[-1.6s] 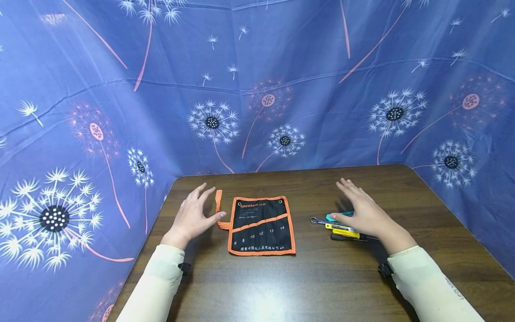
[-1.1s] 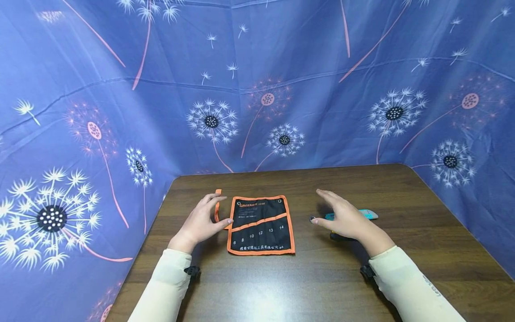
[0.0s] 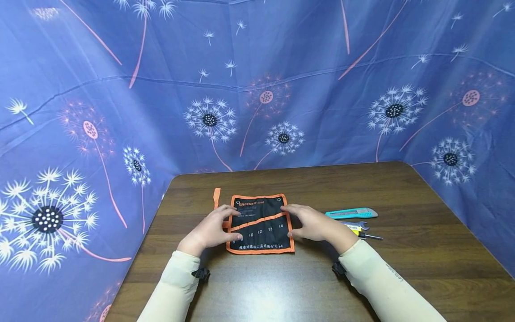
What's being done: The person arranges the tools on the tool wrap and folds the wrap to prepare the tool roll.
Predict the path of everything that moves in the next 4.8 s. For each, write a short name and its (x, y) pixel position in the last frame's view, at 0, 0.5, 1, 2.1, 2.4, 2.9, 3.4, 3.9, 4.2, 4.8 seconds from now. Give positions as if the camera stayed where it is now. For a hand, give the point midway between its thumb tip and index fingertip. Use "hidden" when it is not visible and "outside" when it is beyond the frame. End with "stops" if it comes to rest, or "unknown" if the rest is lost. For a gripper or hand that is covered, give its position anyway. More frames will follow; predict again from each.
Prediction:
left hand: (245, 227) (246, 237) (242, 234) (245, 234) (246, 234) (248, 236) (251, 240) stops
right hand: (289, 222) (288, 232) (290, 240) (293, 233) (294, 231) (295, 232) (294, 231) (296, 239) (296, 242) (296, 244)

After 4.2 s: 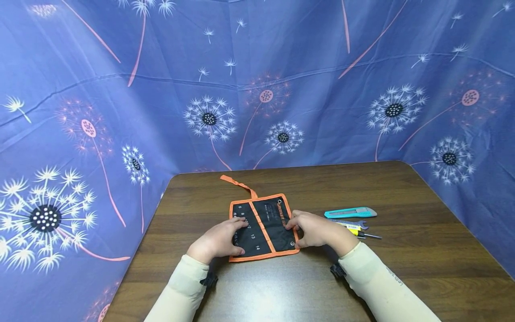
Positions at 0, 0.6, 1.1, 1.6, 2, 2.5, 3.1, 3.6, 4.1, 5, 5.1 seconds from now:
left hand: (251, 240) (251, 240) (255, 239) (266, 245) (272, 248) (276, 255) (276, 255) (275, 254) (275, 254) (272, 253) (271, 253)
right hand: (295, 242) (295, 243) (295, 243) (298, 232) (305, 221) (320, 211) (342, 203) (356, 201) (360, 208) (360, 214) (360, 214)

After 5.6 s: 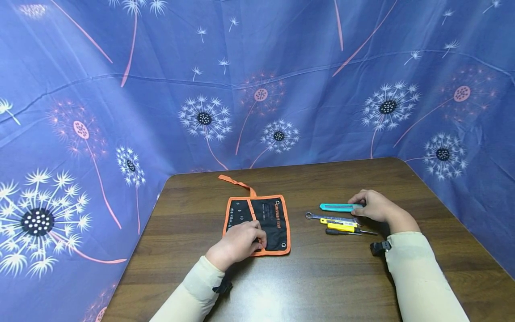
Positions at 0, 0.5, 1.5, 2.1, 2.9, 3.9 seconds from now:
teal utility knife: (344, 208) (340, 201) (319, 205) (310, 212) (300, 220) (292, 232)
right hand: (356, 210) (352, 205) (333, 208) (323, 213) (314, 223) (307, 233)

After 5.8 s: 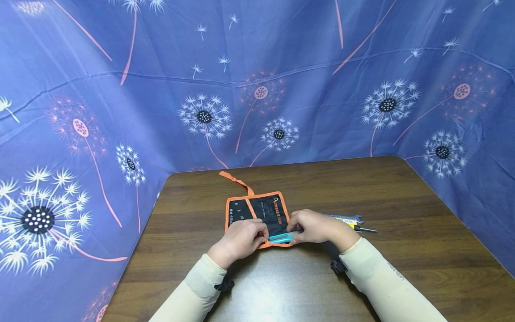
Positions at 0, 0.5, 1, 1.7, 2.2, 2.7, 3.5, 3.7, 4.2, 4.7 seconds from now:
right hand: (294, 241) (303, 239) (297, 239) (292, 242) (287, 243) (283, 243) (280, 243) (284, 239) (296, 226) (310, 216)

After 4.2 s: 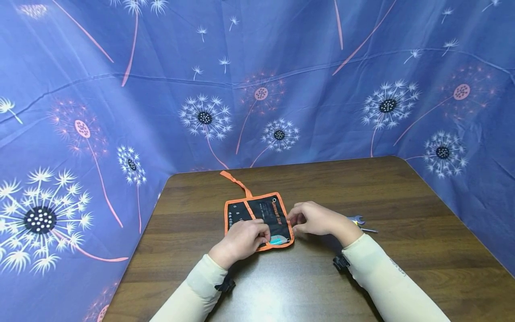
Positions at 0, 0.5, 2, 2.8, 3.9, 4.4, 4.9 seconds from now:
silver combination wrench: (356, 219) (356, 219) (356, 219) (331, 217) stops
black-handled screwdriver: hidden hidden (343, 230) (346, 239) (347, 248) stops
left hand: (272, 243) (272, 243) (273, 244) (266, 235) stops
right hand: (296, 227) (311, 217) (346, 218) (347, 221) (347, 217) stops

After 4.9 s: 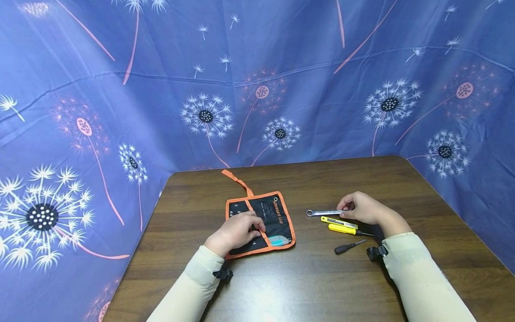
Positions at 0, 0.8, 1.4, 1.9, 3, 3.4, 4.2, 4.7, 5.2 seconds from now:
silver combination wrench: (333, 212) (332, 213) (325, 210) (315, 209) (299, 213) (298, 214) (291, 223) (288, 225) (286, 227)
right hand: (346, 215) (345, 216) (339, 213) (329, 212) (313, 214) (311, 216) (306, 223) (303, 226) (299, 229)

